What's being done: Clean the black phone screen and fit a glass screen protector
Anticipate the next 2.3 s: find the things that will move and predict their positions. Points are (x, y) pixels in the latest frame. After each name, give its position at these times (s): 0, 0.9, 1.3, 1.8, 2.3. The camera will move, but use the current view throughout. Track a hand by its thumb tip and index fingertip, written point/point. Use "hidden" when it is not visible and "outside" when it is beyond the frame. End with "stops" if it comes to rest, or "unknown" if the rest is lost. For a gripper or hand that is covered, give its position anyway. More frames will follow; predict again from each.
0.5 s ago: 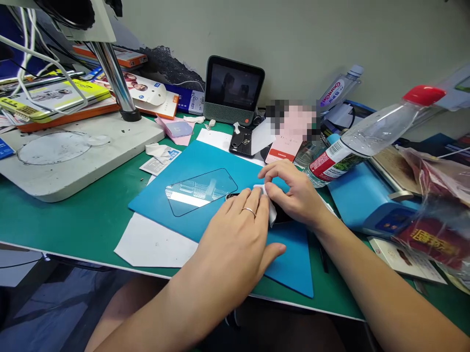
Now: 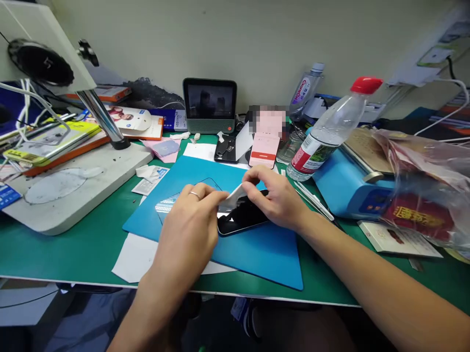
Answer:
white cleaning wipe: (233, 198) (231, 200) (223, 212) (262, 204) (281, 225)
black smartphone: (242, 217) (263, 211) (268, 213) (256, 217) (267, 218)
left hand: (212, 201)/(229, 195) (254, 239)/(240, 203) (253, 250)/(236, 212) (307, 244)/(277, 205) (330, 281)/(296, 228)
right hand: (247, 183)/(247, 188) (270, 181)/(258, 179) (275, 173)/(272, 188) (301, 161)/(276, 183) (300, 164)/(274, 184)

